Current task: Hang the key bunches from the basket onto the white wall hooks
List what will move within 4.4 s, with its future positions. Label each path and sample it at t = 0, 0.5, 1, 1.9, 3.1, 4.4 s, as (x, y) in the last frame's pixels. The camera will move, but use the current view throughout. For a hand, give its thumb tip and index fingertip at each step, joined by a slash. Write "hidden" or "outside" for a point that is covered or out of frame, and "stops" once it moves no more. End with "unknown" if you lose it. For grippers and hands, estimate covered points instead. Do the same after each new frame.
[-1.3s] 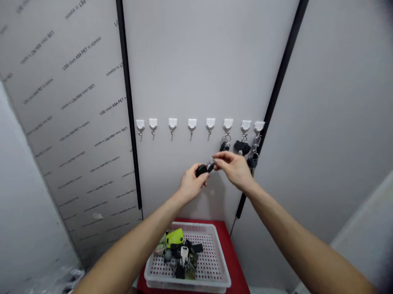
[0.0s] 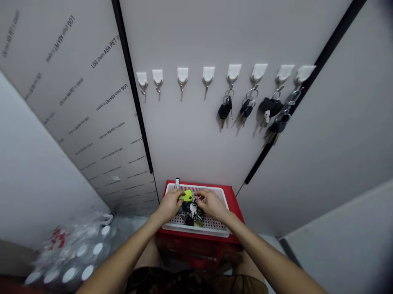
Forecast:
black and silver key bunch: (193, 210) (193, 210) (195, 198) (195, 198) (203, 93) (204, 106)
left hand: (181, 200)/(186, 196) (185, 204)/(189, 202) (193, 200)/(196, 196) (199, 205)/(201, 191) (203, 96)/(205, 96) (188, 211)/(193, 205)
right hand: (198, 201)/(193, 197) (202, 202)/(196, 201) (201, 194)/(196, 194) (198, 193)/(197, 197) (211, 82)/(204, 82) (203, 214)/(196, 215)

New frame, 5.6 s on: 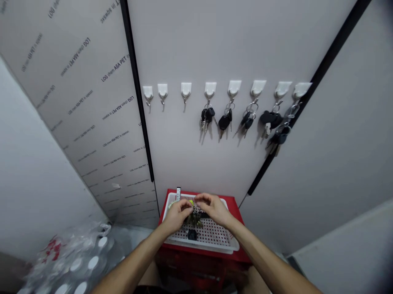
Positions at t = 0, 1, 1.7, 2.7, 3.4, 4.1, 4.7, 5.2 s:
brass key bunch on large ring: (195, 216) (191, 207) (178, 181) (179, 118) (181, 129) stops
lanyard keychain with neon yellow tag: (190, 202) (190, 202) (190, 202) (190, 202) (190, 202) (189, 207) (187, 211) (179, 209)
left hand: (193, 210)/(193, 210) (191, 206)/(197, 202) (184, 188)/(186, 180) (182, 115)/(182, 115) (177, 165)/(178, 162) (189, 220)/(193, 213) (188, 204)/(192, 197) (189, 176)/(194, 171)
right hand: (198, 204)/(195, 203) (192, 185)/(193, 186) (184, 167)/(185, 168) (189, 96)/(183, 95) (195, 165)/(190, 165) (202, 217)/(198, 217) (190, 194)/(188, 187) (188, 160)/(186, 158)

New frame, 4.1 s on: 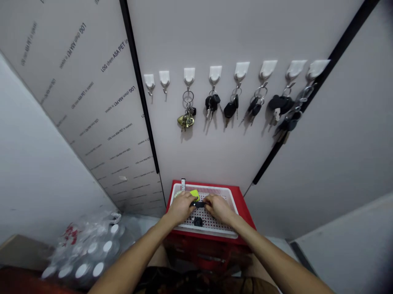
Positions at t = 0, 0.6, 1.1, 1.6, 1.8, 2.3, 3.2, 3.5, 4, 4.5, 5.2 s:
lanyard keychain with neon yellow tag: (195, 197) (192, 200) (184, 198) (174, 154) (168, 151) stops
small black key bunch: (198, 221) (198, 221) (198, 221) (198, 221) (198, 221) (198, 221) (198, 221) (195, 218) (197, 201) (177, 174) (146, 95)
left hand: (195, 208)/(199, 201) (194, 193)/(198, 187) (195, 165)/(199, 160) (170, 116)/(172, 117) (163, 111)/(165, 113) (163, 112)/(167, 112) (185, 206)/(191, 202) (190, 220)/(194, 216) (197, 198)/(199, 199) (179, 166)/(179, 169) (142, 85)/(147, 90)
right hand: (208, 205)/(203, 205) (196, 183)/(193, 177) (193, 149)/(190, 147) (166, 98)/(170, 92) (161, 95)/(164, 89) (163, 95)/(165, 91) (201, 215)/(195, 211) (201, 219)/(196, 219) (196, 194)/(198, 192) (185, 170)/(184, 169) (163, 154)/(158, 154)

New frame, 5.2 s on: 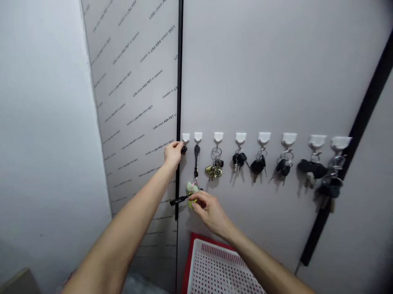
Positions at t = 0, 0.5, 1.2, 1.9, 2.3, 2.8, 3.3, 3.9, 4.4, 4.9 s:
lanyard keychain with neon yellow tag: (192, 193) (192, 193) (192, 193) (192, 193) (192, 193) (192, 193) (192, 193) (196, 182) (224, 266) (219, 272)
small black key bunch: (184, 149) (185, 158) (186, 155) stops
left hand: (183, 143)/(185, 145) (183, 149)/(184, 150) (188, 177)/(191, 173) (231, 268)/(233, 272) (230, 274)/(239, 264) (289, 183)/(259, 139) (207, 166)/(201, 157) (202, 145)/(203, 149) (231, 223)/(232, 232) unknown
right hand: (195, 205)/(189, 204) (186, 162)/(180, 154) (208, 195)/(200, 188) unknown

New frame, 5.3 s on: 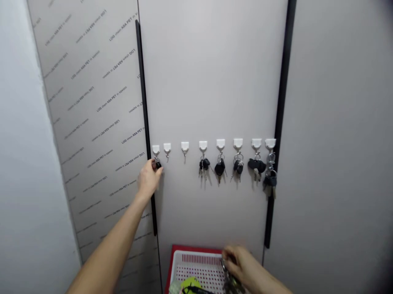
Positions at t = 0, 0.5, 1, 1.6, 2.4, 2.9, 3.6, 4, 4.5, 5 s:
key bunch with black oval fob: (220, 167) (220, 167) (220, 167) (224, 158) hidden hidden hidden hidden hidden hidden
black and silver key bunch: (204, 166) (204, 166) (204, 166) (204, 166) (204, 166) (209, 164) (212, 161) (212, 150) hidden hidden
brass key bunch on large ring: (230, 279) (226, 291) stops
small black key bunch: (157, 165) (152, 150) (151, 150) (150, 153) (204, 275) hidden hidden hidden hidden hidden
black key bunch on steel ring: (238, 167) (238, 167) (238, 167) (238, 167) (238, 167) (247, 163) (244, 152) (231, 236) hidden hidden
left hand: (160, 168)/(155, 162) (155, 151)/(155, 153) (150, 152)/(151, 155) (149, 153)/(154, 154) (201, 278)/(209, 281) (207, 167)/(203, 164) (208, 154)/(208, 155) (209, 138)/(206, 137) unknown
right hand: (228, 259)/(226, 268) (226, 200)/(221, 195) (224, 164)/(225, 167) (225, 156)/(225, 161) unknown

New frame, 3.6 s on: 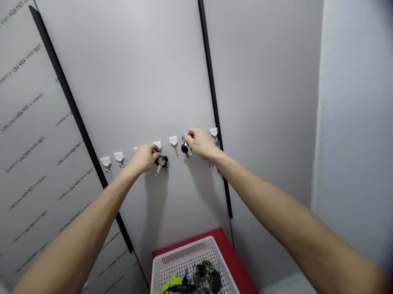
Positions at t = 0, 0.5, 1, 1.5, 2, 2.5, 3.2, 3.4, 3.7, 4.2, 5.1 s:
black and silver key bunch: (162, 162) (158, 151) hidden hidden hidden hidden hidden hidden hidden hidden hidden
black key bunch on steel ring: (185, 146) (193, 225) hidden hidden hidden hidden hidden hidden hidden hidden hidden
wide black key bunch with white key: (208, 154) (208, 154) (208, 154) (208, 154) (211, 150) (210, 136) (199, 140) (197, 171) (192, 221) hidden hidden
black key bunch with metal clip: (217, 145) (217, 145) (217, 145) (234, 164) (227, 156) (220, 132) (216, 127) (218, 136) (202, 211) (196, 261) (191, 258)
left hand: (159, 155)/(161, 155) (155, 139)/(155, 138) unknown
right hand: (187, 138)/(186, 142) (193, 217)/(193, 220) (212, 252)/(211, 253) (223, 166)/(224, 158) (224, 154)/(221, 157) (216, 126)/(215, 130) (203, 133)/(204, 130) (204, 141)/(203, 138) (197, 217)/(195, 213) (197, 263)/(194, 257) (192, 171)/(195, 195)

